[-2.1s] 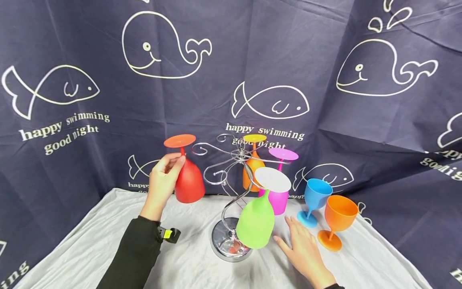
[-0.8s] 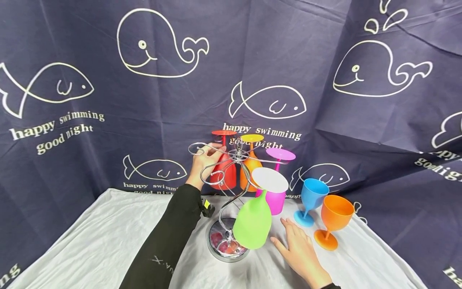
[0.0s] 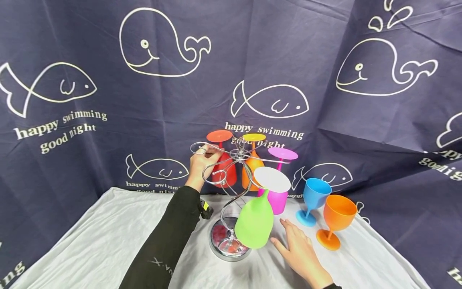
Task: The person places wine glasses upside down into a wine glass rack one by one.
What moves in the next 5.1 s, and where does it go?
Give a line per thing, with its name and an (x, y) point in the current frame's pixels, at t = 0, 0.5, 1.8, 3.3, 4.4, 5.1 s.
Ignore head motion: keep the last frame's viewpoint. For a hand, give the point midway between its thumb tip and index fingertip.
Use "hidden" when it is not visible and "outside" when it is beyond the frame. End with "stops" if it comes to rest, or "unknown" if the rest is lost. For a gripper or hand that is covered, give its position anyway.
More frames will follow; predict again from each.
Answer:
left hand: (219, 150) (217, 153) (188, 209) (182, 229) stops
right hand: (275, 231) (275, 232) (274, 232) (278, 229) (333, 212) (335, 219)

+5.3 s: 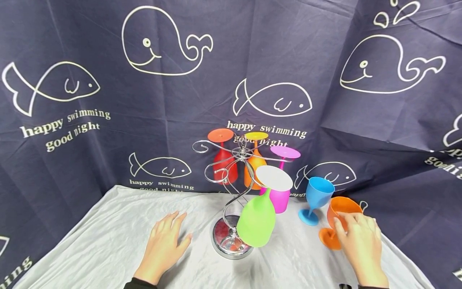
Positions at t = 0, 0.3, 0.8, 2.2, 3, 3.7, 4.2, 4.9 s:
orange plastic wine glass: (341, 220) (342, 221) (333, 224) (304, 235) (292, 241) (281, 252) (267, 264) (253, 269)
right hand: (338, 220) (338, 221) (338, 220) (324, 233) (316, 242) (301, 249) (284, 261) (264, 265)

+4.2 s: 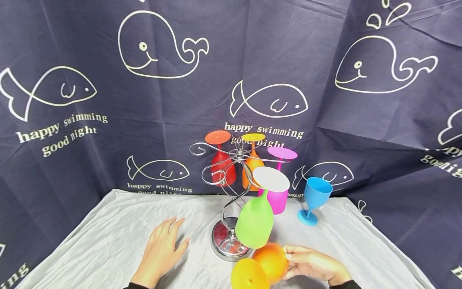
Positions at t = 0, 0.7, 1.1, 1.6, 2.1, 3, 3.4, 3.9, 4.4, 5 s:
orange plastic wine glass: (266, 266) (252, 271) (244, 272) (242, 270) (241, 271) (240, 273) (240, 273) (237, 271) (232, 268) (226, 264)
left hand: (182, 231) (182, 232) (183, 233) (198, 241) (226, 254) (238, 265) (239, 262) (236, 257) (233, 256) (227, 251)
right hand: (283, 262) (263, 267) (251, 274) (250, 275) (247, 277) (248, 284) (246, 276) (244, 273) (250, 272) (265, 248)

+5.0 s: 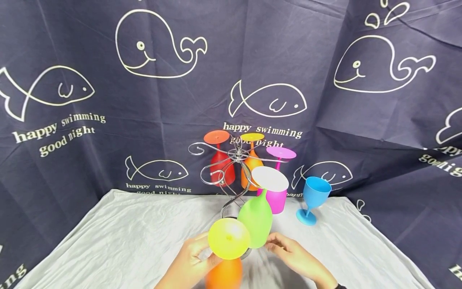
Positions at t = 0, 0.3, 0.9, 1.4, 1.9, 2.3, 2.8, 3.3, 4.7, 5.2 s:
orange plastic wine glass: (225, 264) (222, 264) (220, 263) (217, 262) (209, 255) (190, 239) (184, 201) (197, 189) (198, 180) (200, 179)
left hand: (226, 251) (223, 250) (220, 248) (217, 244) (207, 236) (183, 218) (177, 182) (195, 169) (195, 162) (196, 166)
right hand: (264, 248) (270, 235) (278, 226) (281, 226) (281, 227) (280, 228) stops

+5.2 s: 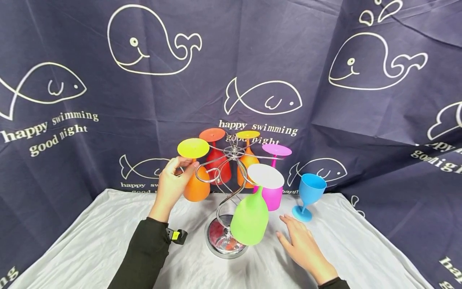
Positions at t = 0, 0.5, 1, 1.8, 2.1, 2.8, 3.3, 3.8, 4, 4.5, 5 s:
left hand: (192, 164) (189, 168) (181, 178) (175, 221) (176, 227) stops
right hand: (277, 228) (277, 228) (276, 228) (276, 228) (276, 228) (276, 229) (282, 228) (295, 206) (300, 198) (308, 193) (308, 195)

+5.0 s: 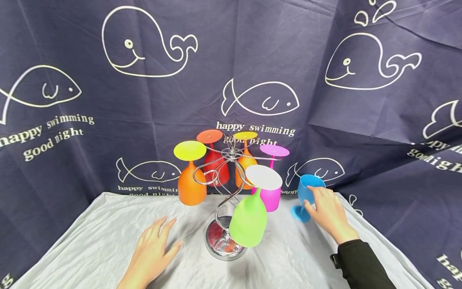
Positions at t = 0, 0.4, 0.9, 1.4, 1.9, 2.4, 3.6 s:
blue plastic wine glass: (309, 196) (310, 197) (311, 199) (312, 203) (311, 209) (305, 220) (285, 243)
right hand: (307, 195) (307, 196) (310, 198) (316, 197) (322, 201) (319, 214) (305, 240)

